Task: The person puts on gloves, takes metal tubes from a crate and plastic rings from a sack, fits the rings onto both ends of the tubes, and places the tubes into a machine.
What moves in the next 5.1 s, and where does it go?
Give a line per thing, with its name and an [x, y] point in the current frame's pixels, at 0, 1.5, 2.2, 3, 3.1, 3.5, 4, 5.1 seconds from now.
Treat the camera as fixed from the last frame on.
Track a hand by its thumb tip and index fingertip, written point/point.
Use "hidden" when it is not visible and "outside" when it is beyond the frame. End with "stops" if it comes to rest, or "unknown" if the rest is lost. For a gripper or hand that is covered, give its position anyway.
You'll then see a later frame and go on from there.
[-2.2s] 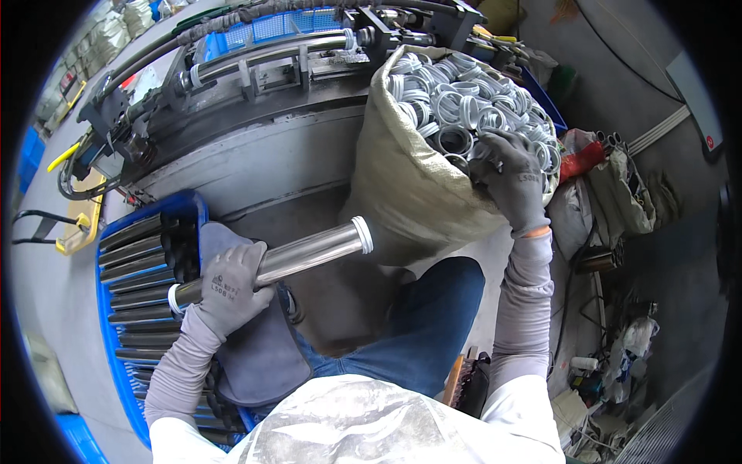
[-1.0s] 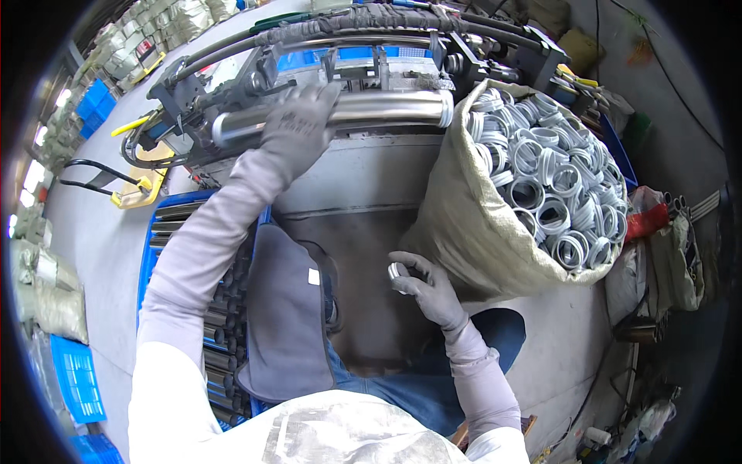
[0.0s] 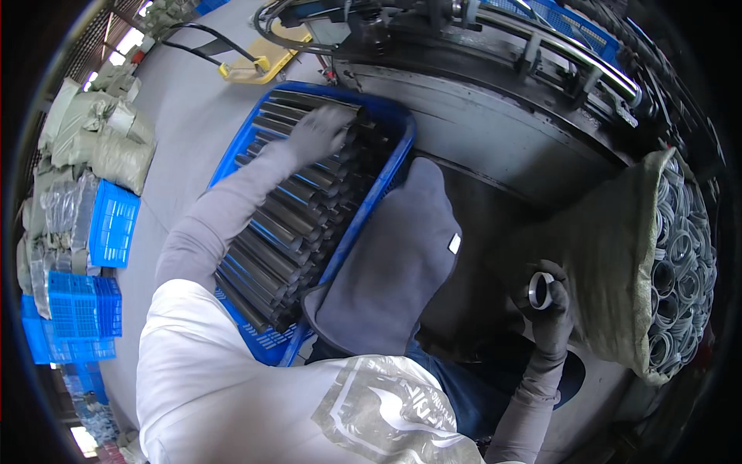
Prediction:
shiny steel tube: [311, 123] [443, 259] [606, 228] [498, 274] [492, 278] [488, 276] [513, 287] [488, 274]
white plastic ring: [540, 290] [533, 294] [528, 271] [379, 236] [375, 233] [374, 228] [382, 235] [359, 231]
white plastic ring: hidden hidden hidden [554, 319] [551, 310] [555, 303] [567, 298] [570, 305]
left hand: [347, 134]/[357, 116] [473, 287]/[486, 254] [425, 101]/[437, 66] [455, 265]/[471, 234] [453, 268]/[470, 239] [452, 275]/[466, 247] [445, 267]/[473, 229] [430, 260]/[455, 225]
right hand: [551, 284]/[539, 268] [527, 266]/[512, 258] [659, 273]/[689, 264] [540, 327]/[564, 285] [533, 324]/[561, 277] [547, 285]/[550, 270] [575, 277]/[574, 262] [674, 315]/[677, 272]

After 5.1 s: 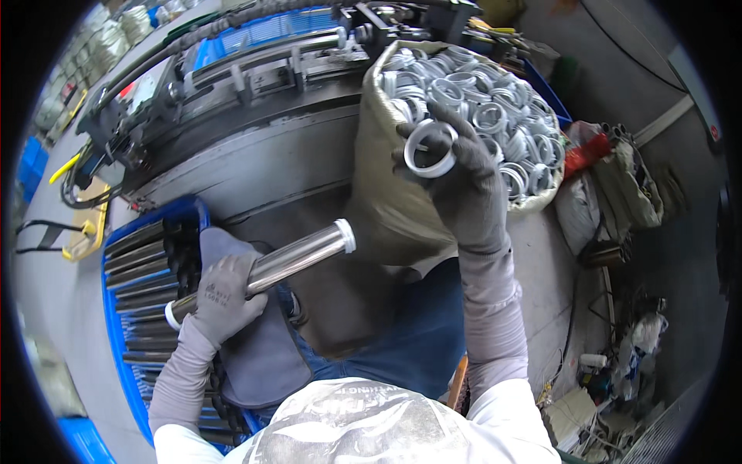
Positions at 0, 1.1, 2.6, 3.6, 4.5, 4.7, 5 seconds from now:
shiny steel tube: [261, 274] [255, 49] hidden [262, 56] stops
shiny steel tube: hidden hidden [229, 293] [207, 231] [267, 266] [269, 268] [270, 273]
white plastic ring: [173, 316] [168, 76] hidden [188, 85] stops
white plastic ring: [345, 235] [342, 36] hidden [340, 38] stops
white plastic ring: [431, 148] [356, 251] [328, 251] [332, 238] [181, 311] stops
white plastic ring: hidden hidden hidden hidden [369, 213] [358, 224] [361, 238]
left hand: [258, 296]/[252, 258] [259, 57]/[262, 34] [272, 294]/[269, 257] [186, 252]/[159, 224] [273, 284]/[264, 248] [274, 288]/[265, 253] [281, 293]/[270, 260]
right hand: [459, 143]/[433, 115] [360, 245]/[342, 232] [334, 223]/[311, 235] [318, 225]/[329, 186] [371, 217]/[374, 181] [352, 238]/[347, 210] [356, 218]/[344, 215]

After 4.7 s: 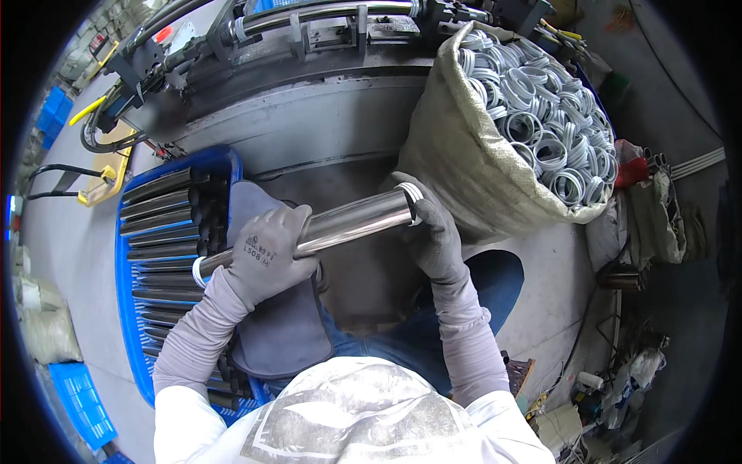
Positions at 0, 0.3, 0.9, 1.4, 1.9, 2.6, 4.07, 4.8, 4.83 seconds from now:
shiny steel tube: [308, 234] [308, 239] [291, 234] [289, 237] [293, 236] [313, 108] [326, 12] stops
shiny steel tube: hidden hidden hidden hidden hidden hidden [182, 305] [287, 252] [288, 252]
white plastic ring: [201, 273] [200, 269] [192, 278] [187, 278] [189, 272] [188, 142] hidden hidden hidden
white plastic ring: [410, 202] [411, 217] [385, 200] [384, 206] [390, 210] [432, 97] hidden hidden hidden
white plastic ring: hidden hidden hidden hidden [445, 207] [444, 212] [445, 214] [393, 221] [393, 221]
left hand: [309, 256]/[306, 217] [315, 262]/[309, 225] [289, 257]/[286, 219] [289, 258]/[285, 220] [292, 256]/[292, 218] [313, 127]/[316, 84] [187, 302]/[185, 279] [326, 261]/[317, 230] [327, 261]/[319, 230]
right hand: [402, 215]/[400, 185] [410, 195]/[395, 189] [486, 145]/[505, 115] [522, 83]/[525, 83] [467, 187]/[435, 186] [449, 205]/[439, 192] [430, 222]/[436, 197] [401, 199]/[375, 195] [399, 201]/[376, 196]

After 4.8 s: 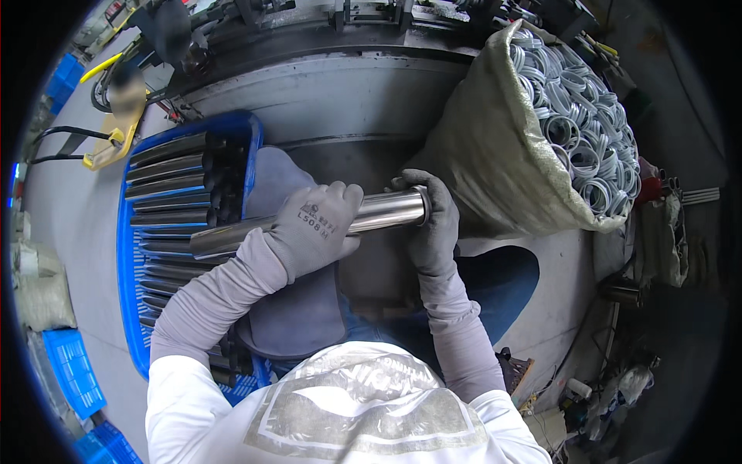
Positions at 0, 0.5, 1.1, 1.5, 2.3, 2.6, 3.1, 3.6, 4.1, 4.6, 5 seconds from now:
shiny steel tube: [311, 225] [303, 226] [249, 53] [334, 196] [337, 209] [339, 209] [342, 211] [337, 207] [338, 211] [332, 209] [354, 213]
white plastic ring: [423, 205] [402, 208] [255, 217] [212, 238] [211, 238] [211, 236] [210, 230] [210, 234] [212, 234] [225, 221] [222, 224]
white plastic ring: hidden hidden hidden hidden [440, 181] [455, 186] [445, 200] [441, 192] [442, 194] [408, 195] [426, 202]
left hand: [350, 238]/[346, 206] [359, 238]/[359, 199] [272, 123]/[266, 90] [334, 215]/[323, 185] [333, 223]/[328, 191] [337, 227]/[332, 195] [337, 230]/[331, 202] [339, 229]/[334, 199] [340, 228]/[333, 199] [321, 226]/[327, 186] [316, 230]/[323, 187]
right hand: [432, 186]/[409, 178] [414, 184]/[398, 181] [538, 44]/[553, 25] [530, 68]/[534, 60] [453, 189]/[444, 173] [461, 177]/[446, 156] [452, 187]/[437, 173] [453, 176]/[433, 169] [441, 178]/[432, 167] [411, 252]/[440, 156] [408, 249]/[431, 162]

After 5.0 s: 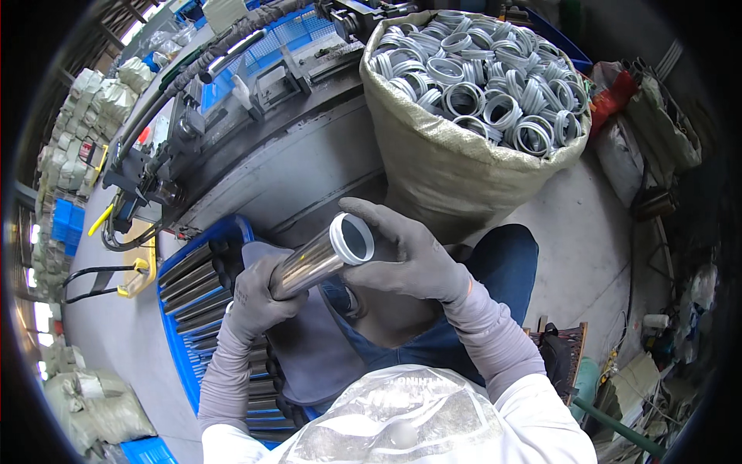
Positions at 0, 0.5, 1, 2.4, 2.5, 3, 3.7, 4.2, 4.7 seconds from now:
shiny steel tube: [290, 275] [303, 277] [303, 280] [236, 88] [248, 66] [251, 82] [258, 77] stops
shiny steel tube: hidden hidden hidden hidden hidden hidden [227, 329] [272, 298] [302, 286]
white plastic ring: [230, 312] [229, 315] [228, 317] [178, 146] [185, 125] [202, 127] hidden hidden hidden
white plastic ring: [352, 239] [380, 209] [378, 234] [304, 35] [317, 21] [306, 40] hidden hidden hidden
white plastic ring: hidden hidden hidden [411, 169] [378, 234] [383, 245] [394, 221] [386, 228] [380, 242]
left hand: [301, 292]/[292, 258] [315, 291]/[306, 263] [322, 291]/[308, 265] [254, 93]/[250, 68] [259, 74]/[257, 53] [270, 84]/[268, 63] [227, 319]/[222, 307] [291, 299]/[274, 266] [353, 283]/[330, 260]
right hand: [352, 283]/[345, 203] [378, 212]/[388, 188] [380, 233]/[365, 222] [422, 184]/[420, 114] [386, 251]/[374, 183] [383, 249]/[385, 241] [386, 216]/[378, 202] [389, 198]/[364, 211] [373, 229]/[364, 229]

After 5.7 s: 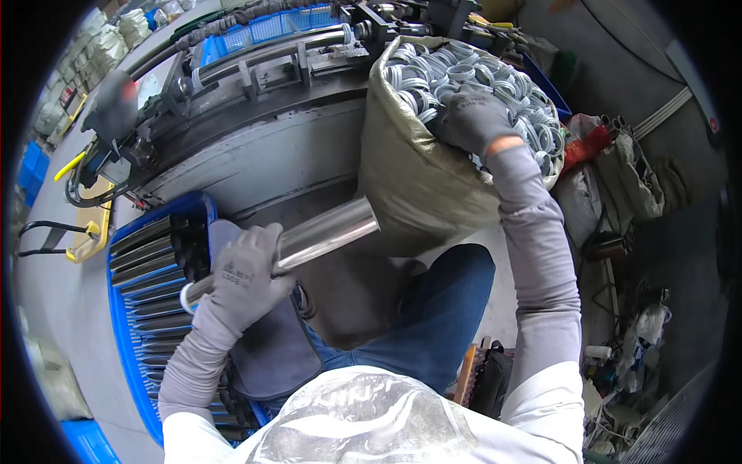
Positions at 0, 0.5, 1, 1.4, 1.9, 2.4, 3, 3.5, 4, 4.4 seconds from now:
shiny steel tube: [284, 249] [286, 258] [288, 259] [289, 261] [285, 264] [274, 264] [262, 239] [267, 41] [268, 52] [268, 52]
white plastic ring: [189, 298] [191, 300] [193, 297] [192, 297] [194, 297] [184, 308] [168, 282] [172, 74] [185, 81] [197, 87]
white plastic ring: hidden hidden [397, 181] [386, 229] [379, 236] [359, 223] [355, 201] [361, 28] stops
white plastic ring: hidden hidden hidden hidden hidden hidden [467, 136] [359, 232] [379, 232] [389, 227]
left hand: [284, 267]/[277, 231] [293, 272]/[283, 244] [292, 276]/[286, 241] [294, 277]/[288, 243] [299, 282]/[293, 245] [273, 288]/[265, 248] [255, 262]/[250, 221] [266, 53]/[268, 24] [255, 89]/[261, 61] [181, 319]/[176, 300]
right hand: [443, 120]/[449, 103] [449, 119]/[453, 92] [399, 174]/[405, 160] [377, 213]/[367, 202] [381, 203]/[360, 208] [418, 147]/[434, 113] [452, 139]/[463, 112] [366, 228]/[350, 218] [381, 224]/[364, 217] [393, 208]/[371, 209]

